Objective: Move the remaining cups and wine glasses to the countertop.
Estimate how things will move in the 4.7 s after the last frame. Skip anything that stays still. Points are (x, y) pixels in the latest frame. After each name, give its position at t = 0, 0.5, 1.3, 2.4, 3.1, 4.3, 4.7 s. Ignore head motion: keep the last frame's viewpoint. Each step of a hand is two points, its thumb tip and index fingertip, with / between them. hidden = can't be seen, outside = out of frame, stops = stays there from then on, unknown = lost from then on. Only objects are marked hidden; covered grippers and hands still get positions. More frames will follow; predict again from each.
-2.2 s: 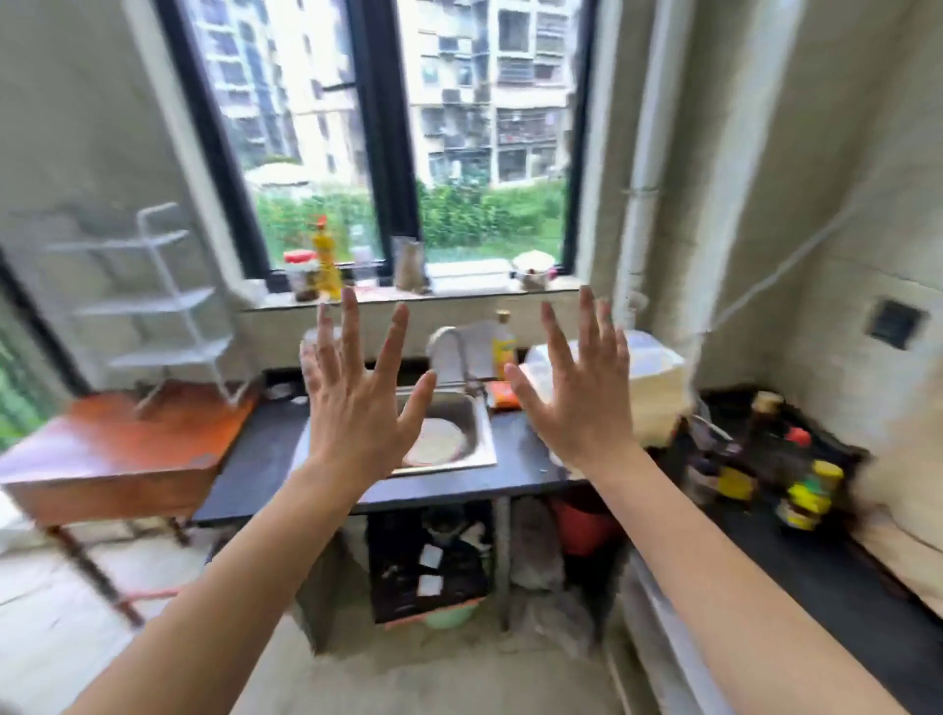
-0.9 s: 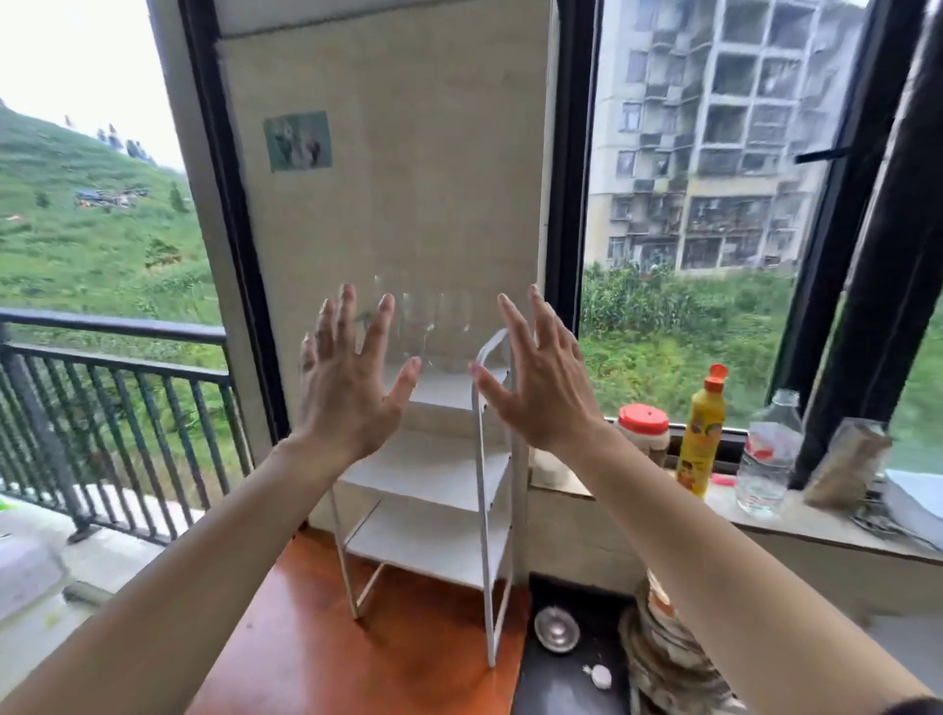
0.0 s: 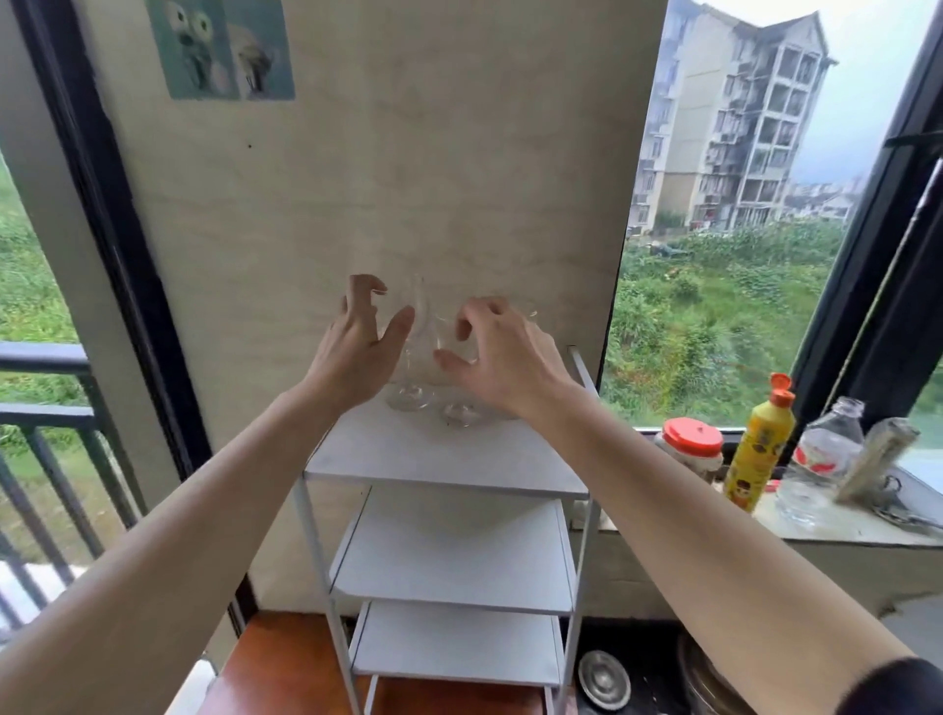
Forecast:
clear wine glass: (405, 342) (373, 279) outside hidden hidden hidden hidden
small clear wine glass: (460, 366) (480, 295) outside hidden hidden hidden hidden
left hand: (410, 310)/(386, 293) (396, 265)/(347, 247) outside unknown
right hand: (437, 350)/(464, 339) (462, 286)/(503, 280) outside unknown

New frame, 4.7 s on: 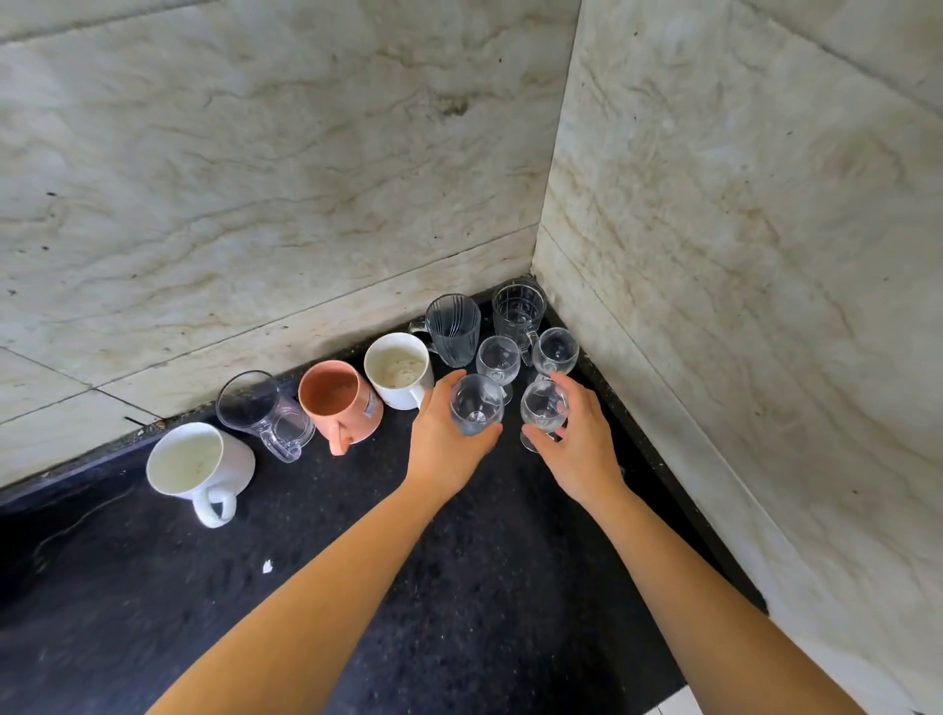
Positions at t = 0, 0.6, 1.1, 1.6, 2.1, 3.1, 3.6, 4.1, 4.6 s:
left hand: (501, 426)/(472, 378) (299, 266)/(267, 200) unknown
right hand: (524, 430)/(548, 373) (519, 297)/(562, 219) outside unknown

